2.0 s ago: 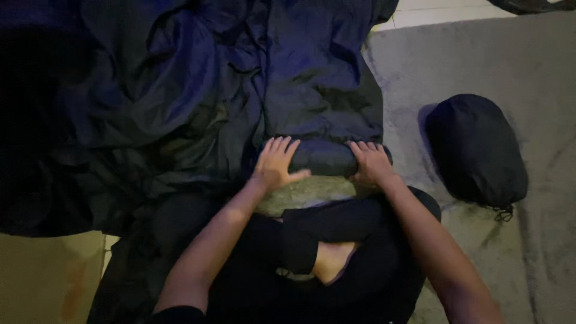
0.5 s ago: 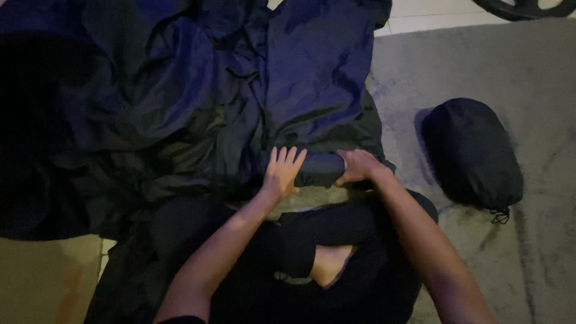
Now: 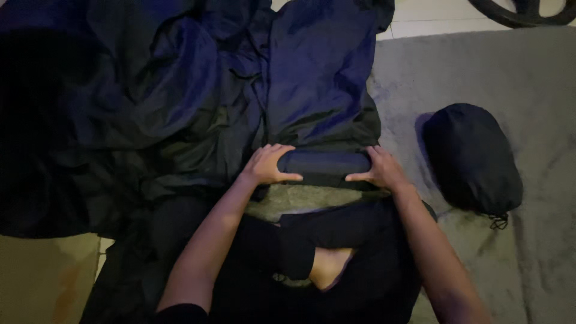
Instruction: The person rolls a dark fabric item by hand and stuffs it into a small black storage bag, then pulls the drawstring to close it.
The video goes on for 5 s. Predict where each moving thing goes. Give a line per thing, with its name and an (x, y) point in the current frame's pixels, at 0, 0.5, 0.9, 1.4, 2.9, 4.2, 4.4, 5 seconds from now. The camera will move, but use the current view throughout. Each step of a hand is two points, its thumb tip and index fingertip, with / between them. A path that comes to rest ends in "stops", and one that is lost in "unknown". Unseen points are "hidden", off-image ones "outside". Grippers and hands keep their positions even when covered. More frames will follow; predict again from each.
left hand: (300, 182)/(295, 154) (306, 176)/(292, 158) (303, 192)/(302, 160) (312, 191)/(313, 154) (316, 188)/(313, 152) (294, 155)/(274, 131) (280, 143)/(259, 149) (260, 146)/(267, 152)
right hand: (347, 184)/(365, 159) (341, 198)/(342, 163) (338, 198)/(338, 159) (332, 189)/(341, 159) (331, 192)/(336, 162) (360, 141)/(379, 145) (366, 150)/(389, 161) (374, 147)/(373, 164)

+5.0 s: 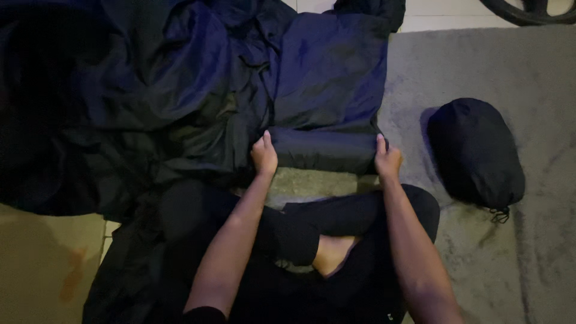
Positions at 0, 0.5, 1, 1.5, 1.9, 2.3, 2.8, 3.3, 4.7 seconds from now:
left hand: (267, 130)/(274, 137) (272, 127)/(270, 129) (285, 138)/(269, 145) (282, 136)/(270, 140) (313, 187)/(317, 143) (291, 176)/(292, 135) (295, 181)/(299, 138) (308, 184)/(318, 140) (327, 135)/(319, 134)
right hand: (380, 136)/(378, 153) (383, 143)/(391, 146) (358, 145)/(379, 153) (350, 153)/(362, 142) (336, 182)/(339, 138) (353, 183)/(355, 140) (353, 180)/(358, 150) (353, 185)/(367, 147) (333, 144)/(343, 139)

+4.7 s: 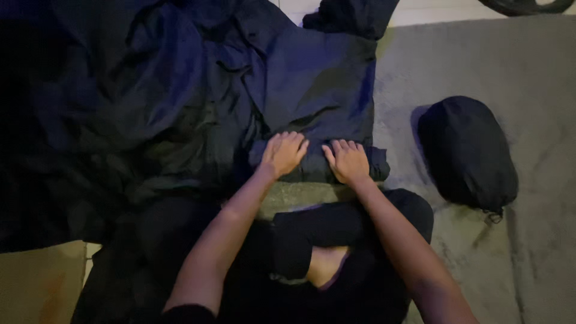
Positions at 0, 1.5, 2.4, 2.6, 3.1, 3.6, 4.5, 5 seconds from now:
dark navy rolled fabric item: (318, 161) (316, 163) (315, 147) (319, 148) (311, 164) (311, 161) (317, 155) (314, 152)
left hand: (315, 145)/(307, 143) (303, 170)/(292, 145) (298, 144)/(285, 125) (280, 125)/(252, 130) (268, 140)/(252, 156) (271, 136)/(253, 150) (277, 138)/(250, 143) (281, 150)/(260, 128)
right hand: (322, 153)/(332, 147) (337, 148)/(350, 163) (340, 127)/(349, 136) (365, 133)/(379, 147) (355, 146)/(371, 158) (358, 141)/(369, 153) (358, 141)/(377, 142) (354, 139)/(366, 150)

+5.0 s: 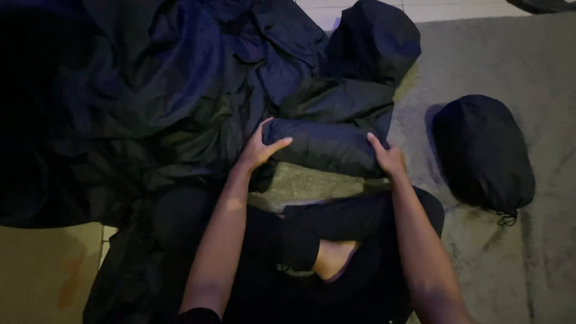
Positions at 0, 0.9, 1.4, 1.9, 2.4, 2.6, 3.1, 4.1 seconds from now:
dark navy rolled fabric item: (326, 147) (324, 160) (326, 153) (329, 150) (325, 149) (328, 151) (323, 161) (332, 141)
left hand: (294, 143)/(274, 121) (281, 138)/(278, 145) (302, 135)/(291, 130) (318, 134)/(302, 131) (301, 118)/(290, 113) (292, 119)/(286, 121) (271, 117)/(269, 117) (346, 152)/(339, 139)
right hand: (366, 135)/(379, 147) (379, 142)/(386, 137) (343, 145)/(352, 145) (343, 135)/(352, 143) (370, 129)/(388, 126) (376, 129)/(382, 136) (371, 139)/(382, 139) (374, 68)/(405, 46)

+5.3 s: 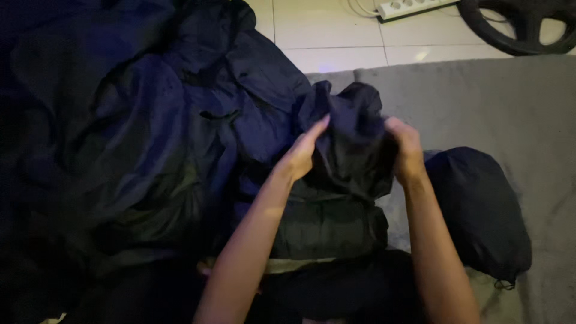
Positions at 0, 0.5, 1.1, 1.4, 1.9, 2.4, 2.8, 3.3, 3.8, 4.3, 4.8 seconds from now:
dark navy rolled fabric item: (324, 212) (321, 215) (320, 215) (318, 218) (310, 218) (310, 221) (299, 220) (303, 229) (305, 234) (310, 232) (307, 217)
left hand: (340, 117)/(337, 126) (288, 109)/(295, 114) (272, 107)/(280, 113) (284, 107)/(287, 114) (306, 141)/(285, 108) (283, 93)/(289, 92) (254, 196)/(260, 189) (308, 207)/(302, 206) (310, 236)/(294, 206) (305, 234)/(294, 219) (303, 204)/(296, 197)
right hand: (389, 120)/(379, 124) (353, 166)/(364, 163) (403, 88)/(405, 101) (339, 176)/(378, 95) (402, 85)/(415, 99) (380, 140)/(385, 142) (337, 214)/(330, 185) (319, 211)/(328, 211) (321, 213)/(322, 211) (312, 235)/(325, 215) (312, 202)/(328, 209)

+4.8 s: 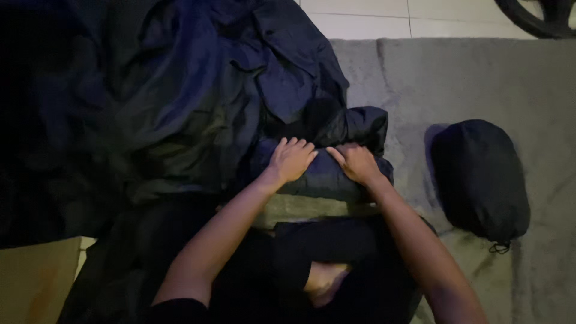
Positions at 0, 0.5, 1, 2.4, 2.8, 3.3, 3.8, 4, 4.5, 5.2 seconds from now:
dark navy rolled fabric item: (322, 171) (325, 157) (329, 139) (313, 184) (325, 169) (333, 160) (316, 165) (318, 156) (320, 183) (346, 167)
empty black storage bag: (101, 284) (101, 284) (101, 284) (101, 284) (101, 284) (101, 284) (101, 284) (101, 284) (101, 284) (140, 288)
left hand: (321, 157)/(314, 152) (324, 137)/(318, 138) (328, 112)/(318, 115) (305, 181)/(310, 176) (304, 158)/(293, 159) (335, 205)/(291, 147) (313, 198)/(293, 156) (263, 138)/(280, 144) (298, 161)/(287, 153) (102, 313)/(79, 306)
right hand: (328, 157)/(342, 167) (319, 177)/(327, 153) (324, 127)/(341, 96) (327, 158)/(336, 156) (343, 155)/(359, 146) (347, 177)/(355, 151) (330, 181)/(343, 170) (342, 166)/(347, 159) (361, 164)/(351, 158) (362, 175)/(353, 170)

